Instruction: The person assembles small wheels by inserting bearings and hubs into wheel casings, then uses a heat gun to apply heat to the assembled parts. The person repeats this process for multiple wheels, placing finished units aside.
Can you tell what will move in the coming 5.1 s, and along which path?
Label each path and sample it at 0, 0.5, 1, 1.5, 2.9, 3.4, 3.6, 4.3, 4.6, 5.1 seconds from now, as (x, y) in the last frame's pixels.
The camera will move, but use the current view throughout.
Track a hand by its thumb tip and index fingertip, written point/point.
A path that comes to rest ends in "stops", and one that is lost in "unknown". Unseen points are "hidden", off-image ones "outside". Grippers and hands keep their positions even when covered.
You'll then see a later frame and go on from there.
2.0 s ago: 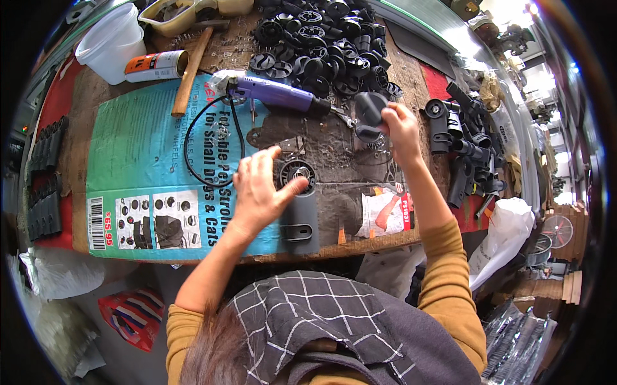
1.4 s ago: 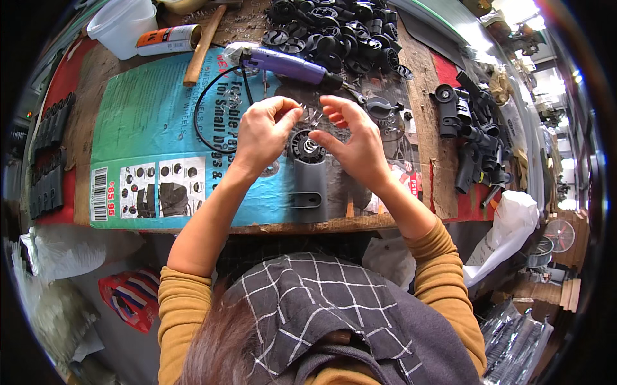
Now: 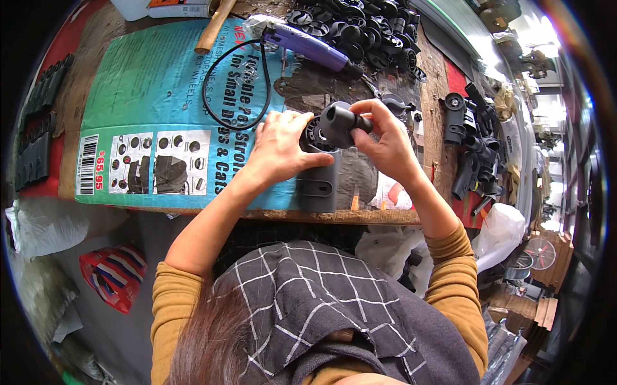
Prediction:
gray plastic joint housing: (317, 173) (320, 169) (318, 167) (343, 180) (328, 174) (329, 174) (327, 175) (329, 173) (329, 174) (325, 180)
round black plastic joint cap: (339, 123) (323, 132) (315, 132) (348, 151) hidden hidden hidden hidden hidden hidden
left hand: (328, 161)/(308, 114) (318, 150)/(309, 132) (314, 150)/(300, 133) (352, 135)/(344, 127) (339, 156)/(331, 129) (343, 158)/(329, 121) (344, 156)/(328, 120) (348, 154)/(327, 121) (347, 150)/(332, 120) (342, 147)/(336, 139)
right hand: (353, 132)/(349, 113) (336, 147)/(333, 127) (323, 143)/(326, 125) (340, 166)/(326, 133) (386, 85)/(387, 84) (379, 87)/(382, 88) (343, 132)/(346, 128) (379, 81)/(385, 85) (368, 82)/(371, 83) (312, 63)/(313, 36)

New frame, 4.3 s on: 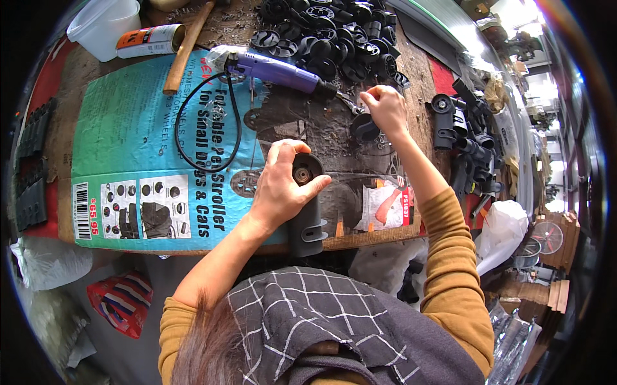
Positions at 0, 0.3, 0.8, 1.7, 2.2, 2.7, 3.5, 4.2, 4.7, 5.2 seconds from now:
purple electric screwdriver: (276, 72) (276, 72) (272, 70) (389, 100) (443, 151) (439, 153) (411, 168) (412, 62) (291, 62) (289, 71)
gray plastic joint housing: (306, 208) (306, 209) (305, 212) (307, 212) (307, 214) (306, 216) (307, 216) (304, 208) (293, 186) (472, 109)
left hand: (327, 181)/(303, 149) (326, 178)/(306, 149) (321, 174)/(314, 167) (321, 171)/(316, 164) (321, 172)/(316, 164) (324, 175)/(316, 165) (322, 174)/(314, 149) (323, 164)/(310, 146) (289, 134)/(289, 129) (97, 121)/(83, 117)
right hand: (358, 93)/(366, 97) (345, 98)/(349, 98) (284, 86)/(282, 57) (362, 109)/(398, 88) (469, 144)/(453, 105) (436, 143)/(425, 101) (385, 184)/(391, 116) (407, 41)/(390, 40) (291, 78)/(313, 50) (481, 112)/(484, 113)

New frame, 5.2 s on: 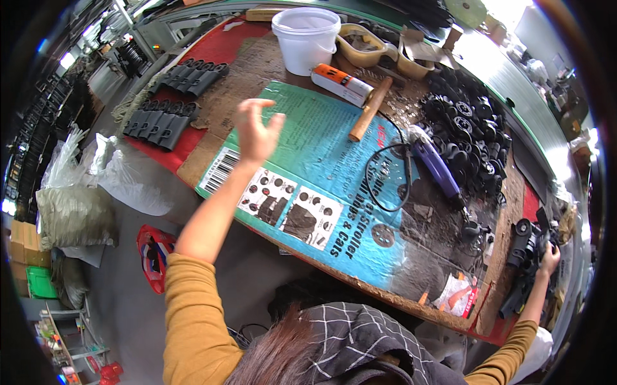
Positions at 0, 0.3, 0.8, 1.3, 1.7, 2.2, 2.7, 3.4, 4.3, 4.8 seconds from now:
gray plastic joint housing: (545, 237) (541, 257) hidden hidden hidden hidden hidden hidden hidden hidden
gray plastic joint housing: (176, 127) (179, 122) (349, 223) (407, 256) (408, 255) (408, 256) (408, 256) (408, 256) (402, 257) (404, 261)
round black plastic joint cap: hidden hidden hidden hidden hidden hidden (481, 169) (474, 180) (438, 228) (416, 233)
left hand: (281, 117)/(270, 105) (188, 127)/(172, 125) (346, 248)/(348, 194) (414, 259)/(401, 214) (412, 257)/(404, 214) (412, 243)/(396, 209) (410, 236)/(397, 209) (422, 233)/(411, 210) (408, 255)/(403, 213) (409, 240)/(403, 230)
right hand: (550, 241)/(553, 242) (545, 266)/(547, 275) (409, 178)/(413, 171) (422, 233)/(426, 223) (418, 238)/(423, 222) (457, 156)/(461, 154) (480, 177)/(485, 162) (482, 181)/(478, 178) (442, 243)/(451, 226) (419, 245)/(419, 225)

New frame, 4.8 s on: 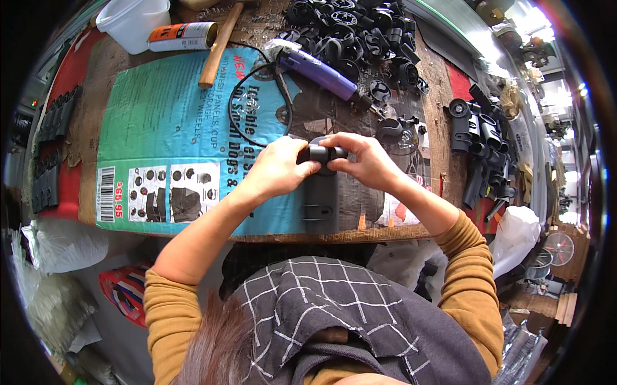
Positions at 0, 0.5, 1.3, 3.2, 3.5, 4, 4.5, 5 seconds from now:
purple electric screwdriver: (319, 74) (319, 74) (319, 74) (319, 74) (319, 74) (319, 74) (319, 73) (386, 79)
gray plastic joint housing: (321, 191) (324, 195) (347, 169) (330, 196) stops
round black plastic joint cap: (322, 154) (336, 161) (336, 157) hidden hidden hidden hidden hidden
left hand: (316, 166)/(307, 156) (341, 143)/(337, 156) (347, 177)/(342, 133) (344, 169)/(327, 135) (348, 167)/(327, 137) (347, 163)/(332, 139) (342, 161)/(339, 152) (346, 160)/(341, 152)
right hand: (331, 167)/(323, 144) (335, 171)/(343, 136) (345, 177)/(356, 156) (335, 158)/(335, 155) (372, 99)/(373, 98) (357, 83)/(356, 83) (325, 88)/(335, 66) (357, 87)/(390, 64)

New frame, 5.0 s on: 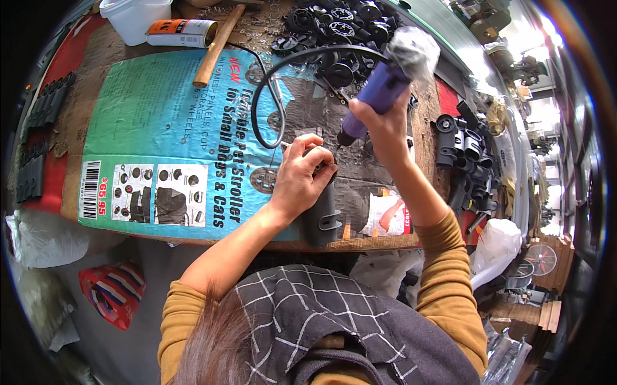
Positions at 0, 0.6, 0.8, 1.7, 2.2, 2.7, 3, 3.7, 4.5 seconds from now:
purple electric screwdriver: (381, 92) (438, 139) (438, 140) (427, 159) (413, 161) (416, 126) (298, 48) (292, 83) (292, 83)
gray plastic joint housing: (321, 206) (320, 207) (320, 207) (321, 207) (322, 208) (319, 205) (320, 201) (484, 132) hidden
left hand: (334, 170)/(330, 161) (334, 170)/(329, 161) (334, 170)/(330, 161) (333, 174)/(325, 161) (327, 173)/(323, 145) (338, 174)/(322, 144) (326, 165)/(322, 144) (356, 162)/(352, 157) (324, 168)/(319, 158)
right hand: (351, 99)/(385, 78) (466, 139)/(440, 100) (465, 140)/(441, 102) (432, 170)/(414, 113) (400, 183)/(385, 117) (409, 133)/(381, 90) (292, 71)/(318, 53) (480, 129)/(489, 134) (390, 150)/(393, 151)

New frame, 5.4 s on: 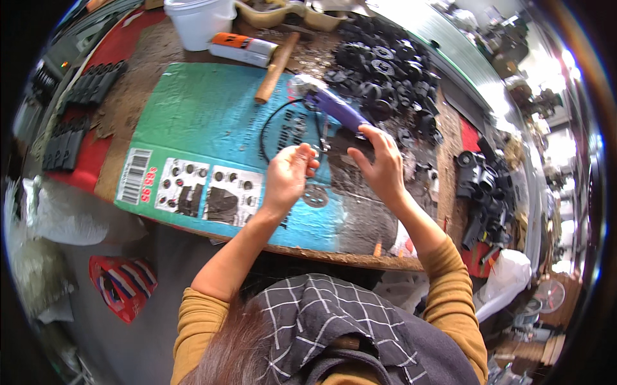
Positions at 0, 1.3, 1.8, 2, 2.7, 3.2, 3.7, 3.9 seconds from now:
gray plastic joint housing: (74, 146) (90, 137) (212, 178) (331, 202) (347, 212) (349, 209) (347, 213) (349, 215)
gray plastic joint housing: (63, 147) (78, 137) (163, 153) stops
small metal coil spring: hidden (426, 183) (385, 182) (384, 194) (346, 185) (351, 186) stops
left hand: (307, 143)/(314, 156) (97, 142)/(84, 140) (217, 213)/(202, 175) (325, 227)/(312, 194) (348, 211)/(324, 169) (351, 214)/(324, 172) (349, 211)/(326, 171) (351, 173)/(331, 150)
right hand: (353, 148)/(362, 126) (423, 189)/(428, 180) (389, 189)/(394, 175) (383, 198)/(389, 186) (344, 189)/(347, 177) (383, 165)/(385, 164) (385, 87)/(384, 80) (391, 101)/(388, 96)

